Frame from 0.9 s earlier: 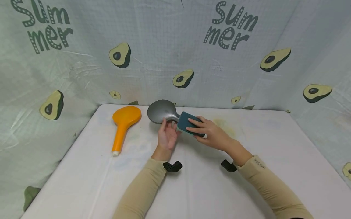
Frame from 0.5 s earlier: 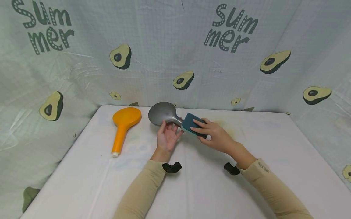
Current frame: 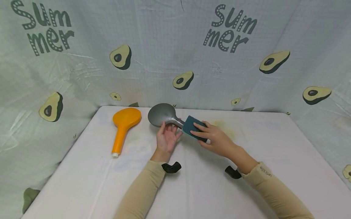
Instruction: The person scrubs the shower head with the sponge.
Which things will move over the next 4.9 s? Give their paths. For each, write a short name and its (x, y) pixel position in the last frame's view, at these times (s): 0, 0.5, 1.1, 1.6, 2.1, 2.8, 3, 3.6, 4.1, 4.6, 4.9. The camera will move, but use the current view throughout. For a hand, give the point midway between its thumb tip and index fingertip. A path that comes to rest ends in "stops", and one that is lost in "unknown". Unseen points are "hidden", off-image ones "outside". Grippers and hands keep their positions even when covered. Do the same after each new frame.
teal sponge: (195, 129) (198, 124) (192, 123) (187, 119) (199, 124) (196, 123) (192, 124) (193, 125) (192, 125) (190, 127) (200, 132)
right hand: (193, 137) (194, 132) (190, 130) (184, 127) (195, 131) (193, 129) (192, 128) (193, 129) (190, 133) (187, 138) (197, 141)

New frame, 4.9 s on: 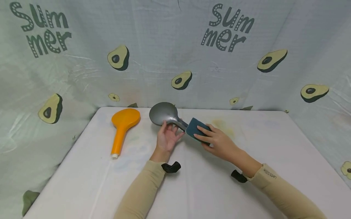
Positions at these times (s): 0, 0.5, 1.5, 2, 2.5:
gray shower head: (172, 119) (177, 121) (185, 127) (186, 128) (187, 129)
teal sponge: (199, 131) (211, 124) (230, 120) (239, 119) (251, 121)
left hand: (166, 119) (173, 121) (184, 129) stops
right hand: (196, 140) (209, 133) (227, 123) (237, 119) (249, 120)

